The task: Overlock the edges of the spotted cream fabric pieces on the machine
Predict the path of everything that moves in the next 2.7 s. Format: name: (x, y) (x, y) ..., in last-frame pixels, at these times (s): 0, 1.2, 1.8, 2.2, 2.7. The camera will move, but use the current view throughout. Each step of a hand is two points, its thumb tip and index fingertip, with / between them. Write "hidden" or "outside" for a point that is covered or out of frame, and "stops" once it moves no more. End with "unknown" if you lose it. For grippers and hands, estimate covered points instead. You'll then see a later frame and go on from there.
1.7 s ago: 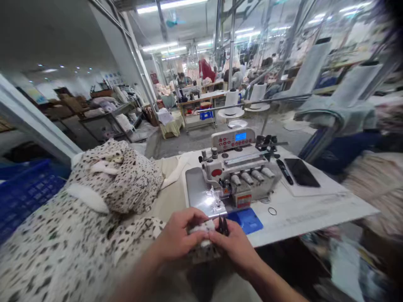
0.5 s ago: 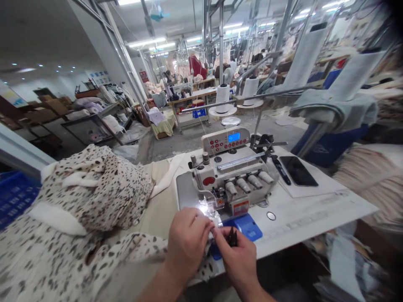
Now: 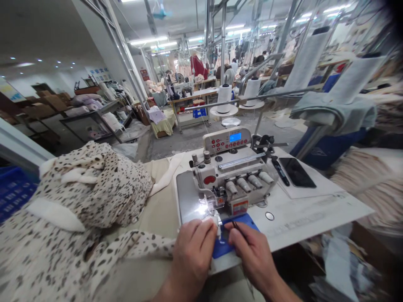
spotted cream fabric piece: (169, 247) (170, 248) (171, 245) (166, 244) (201, 261)
black thread snips: (237, 229) hidden hidden (233, 229) (237, 238)
left hand: (212, 235)/(218, 226) (211, 240)/(218, 226) (212, 236)/(216, 216) (212, 238)/(209, 216) (201, 218)/(198, 203)
right hand: (229, 227)/(226, 240) (230, 222)/(229, 230) (224, 214)/(225, 223) (237, 232)/(230, 230) (233, 243)/(231, 237)

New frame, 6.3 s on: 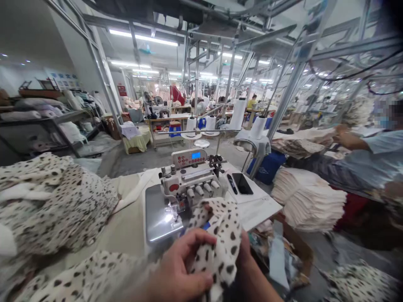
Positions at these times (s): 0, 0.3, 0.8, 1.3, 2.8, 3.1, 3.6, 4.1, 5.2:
spotted cream fabric piece: (217, 239) (212, 249) (168, 267) (160, 265) (137, 275) (140, 277) (136, 276) (134, 265) (147, 270)
black thread snips: hidden (243, 199) (237, 207) (198, 254) (157, 263) (159, 262) (172, 265) (171, 263) (178, 242)
left hand: (213, 278)/(212, 241) (211, 241)/(211, 229) (193, 274)/(190, 260) (182, 277)/(184, 258) (143, 271)/(145, 273) (140, 275)/(143, 287) (104, 281)/(106, 288) (99, 260)/(100, 262) (157, 250)/(153, 243)

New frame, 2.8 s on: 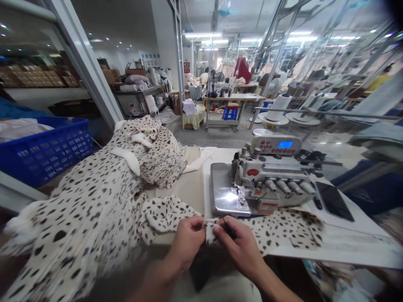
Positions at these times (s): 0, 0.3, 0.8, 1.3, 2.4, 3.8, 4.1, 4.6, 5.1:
spotted cream fabric piece: (210, 228) (213, 231) (207, 227) (211, 220) (221, 230) (219, 231) (220, 230) (227, 226) (207, 214)
black thread snips: (229, 229) (230, 229) (237, 237) (244, 238) (252, 223) (244, 225) (245, 226) (256, 223) (259, 218)
left hand: (216, 228)/(214, 230) (215, 231)/(215, 240) (188, 218)/(186, 223) (189, 203)/(186, 204) (231, 219)/(226, 212) (232, 214)/(225, 212) (233, 212)/(225, 212) (244, 212)/(240, 210) (243, 213)/(249, 215)
right hand: (216, 227)/(219, 236) (218, 225)/(219, 233) (232, 234)/(230, 224) (234, 233)/(231, 229) (238, 218)/(244, 224) (230, 220)/(233, 228) (232, 219)/(234, 229) (243, 218)/(243, 229) (247, 210)/(247, 223)

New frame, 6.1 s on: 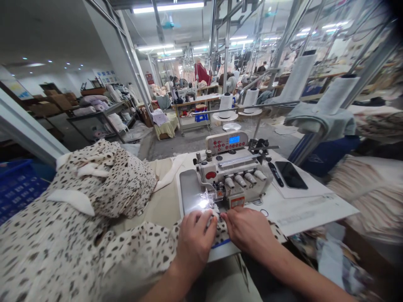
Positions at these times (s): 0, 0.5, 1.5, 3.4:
spotted cream fabric piece: (218, 230) (219, 231) (218, 224) (225, 236)
black thread snips: hidden hidden (236, 222) (251, 227)
left hand: (213, 226)/(217, 218) (210, 229)/(217, 216) (213, 226)/(211, 216) (241, 273)/(221, 232)
right hand: (226, 213)/(232, 223) (225, 211)/(229, 221) (238, 224)/(230, 221) (237, 222)/(237, 227)

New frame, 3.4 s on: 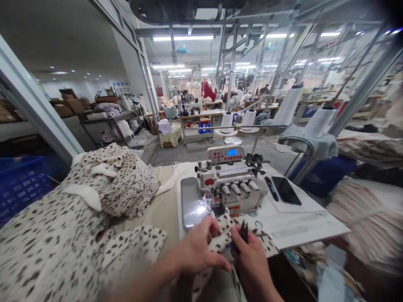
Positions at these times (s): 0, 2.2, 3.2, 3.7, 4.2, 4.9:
spotted cream fabric piece: (219, 239) (197, 230) (206, 244) stops
black thread snips: (244, 232) (220, 247) (218, 236) (222, 233) stops
left hand: (231, 272)/(216, 235) (193, 188)/(191, 189) (204, 233)/(212, 220) (207, 230)/(212, 217) stops
right hand: (231, 226)/(231, 232) (207, 252)/(207, 244) (207, 235)/(203, 238) (212, 232)/(207, 235) (213, 230)/(210, 238) (213, 230)/(207, 235)

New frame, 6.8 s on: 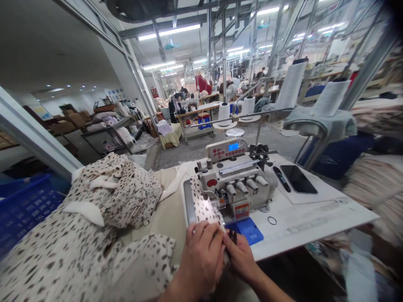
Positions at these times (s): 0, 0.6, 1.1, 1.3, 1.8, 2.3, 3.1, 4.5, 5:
spotted cream fabric piece: (207, 214) (206, 213) (206, 214) (205, 214) (206, 215) (210, 215) (213, 238) (209, 231) (205, 229)
left hand: (223, 245)/(225, 233) (223, 245)/(226, 232) (222, 245)/(226, 232) (221, 246)/(225, 232) (216, 244)/(223, 230) (214, 233)/(220, 225) (213, 226)/(214, 213) (212, 231)/(217, 228) (215, 229)/(218, 227)
right hand: (222, 234)/(215, 240) (224, 234)/(217, 240) (222, 234)/(217, 241) (221, 235)/(215, 239) (217, 241)/(215, 243) (216, 242)/(213, 240) (218, 237)/(215, 237) (216, 238)/(213, 239) (216, 240)/(215, 240)

